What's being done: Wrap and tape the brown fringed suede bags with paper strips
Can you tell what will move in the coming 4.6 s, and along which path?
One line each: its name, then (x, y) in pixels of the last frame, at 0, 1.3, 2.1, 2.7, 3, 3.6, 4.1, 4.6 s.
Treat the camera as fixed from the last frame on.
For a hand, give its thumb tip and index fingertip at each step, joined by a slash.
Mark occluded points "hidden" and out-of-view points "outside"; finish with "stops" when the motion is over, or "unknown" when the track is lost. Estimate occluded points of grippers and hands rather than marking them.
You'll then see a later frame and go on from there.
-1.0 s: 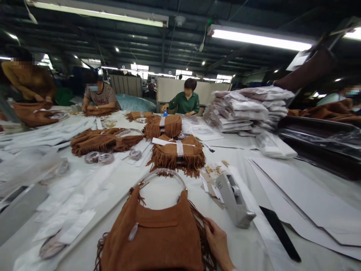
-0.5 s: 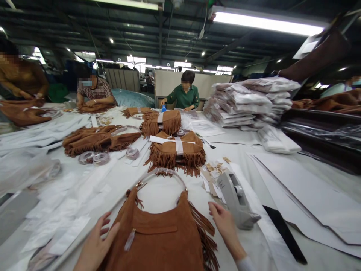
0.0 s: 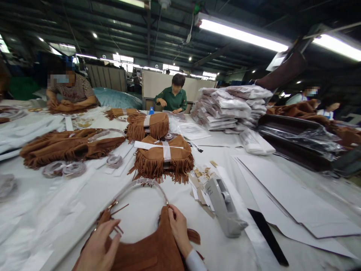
brown fringed suede bag: (138, 252) (134, 219) outside outside outside outside outside (140, 253)
small cardboard hang tag with string: hidden hidden (175, 223) (182, 254) (182, 264) (189, 266) (194, 268) hidden
left hand: (129, 225)/(130, 216) (167, 206)/(167, 211) (177, 237)/(180, 230) (173, 261)/(174, 251) outside outside (193, 256)/(185, 246) (173, 203)/(168, 206)

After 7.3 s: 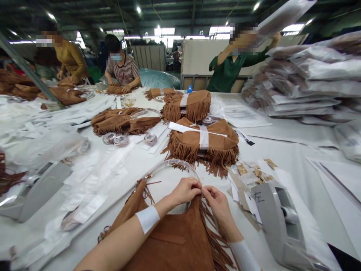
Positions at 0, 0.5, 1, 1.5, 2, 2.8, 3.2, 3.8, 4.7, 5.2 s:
brown fringed suede bag: (164, 237) (166, 232) (172, 224) (172, 224) (172, 224) (172, 224) (169, 221) (162, 220) (152, 252) (163, 236)
small cardboard hang tag with string: hidden (214, 218) (210, 215) (209, 197) (204, 191) (199, 185) (226, 177) (208, 184) stops
left hand: (202, 191)/(202, 193) (200, 186)/(199, 188) (200, 178)/(196, 180) (199, 173)/(196, 177) (203, 195)/(201, 173) (202, 186)/(202, 168) (230, 181)/(233, 167) (137, 190)/(136, 182) (137, 246)/(135, 216) (133, 237)/(119, 212)
right hand: (202, 188)/(201, 192) (205, 188)/(205, 196) (200, 206)/(200, 197) (209, 201)/(207, 198) (211, 190)/(204, 187) (218, 185)/(214, 186) (206, 193)/(210, 186) unknown

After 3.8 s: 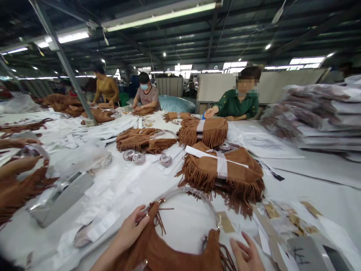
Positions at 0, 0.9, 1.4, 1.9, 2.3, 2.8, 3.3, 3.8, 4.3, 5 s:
brown fringed suede bag: (172, 260) outside outside outside outside outside outside outside outside outside
left hand: (148, 215)/(147, 205) outside/(144, 248) outside/(128, 238) outside outside outside outside outside outside outside

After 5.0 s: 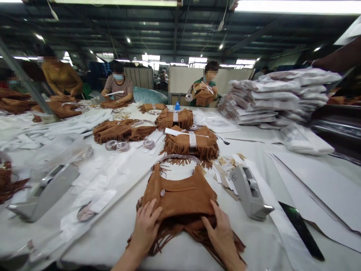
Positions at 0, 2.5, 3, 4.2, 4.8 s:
left hand: (156, 215)/(159, 205) (149, 210)/(155, 208) (148, 212)/(154, 209) (159, 244)/(165, 237) (154, 244)/(160, 237)
right hand: (205, 215)/(211, 201) (208, 218)/(204, 200) (203, 232)/(201, 222) (196, 241)/(186, 236) (219, 246)/(207, 242)

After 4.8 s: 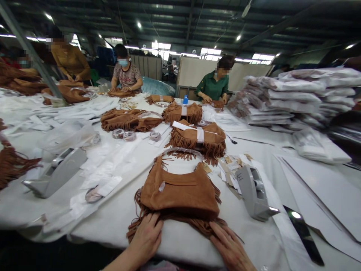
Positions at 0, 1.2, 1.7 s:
left hand: (157, 232)/(163, 226) (131, 246)/(143, 239) (119, 247)/(125, 237)
right hand: (222, 241)/(209, 236) (201, 229)/(185, 224) (200, 232)/(184, 225)

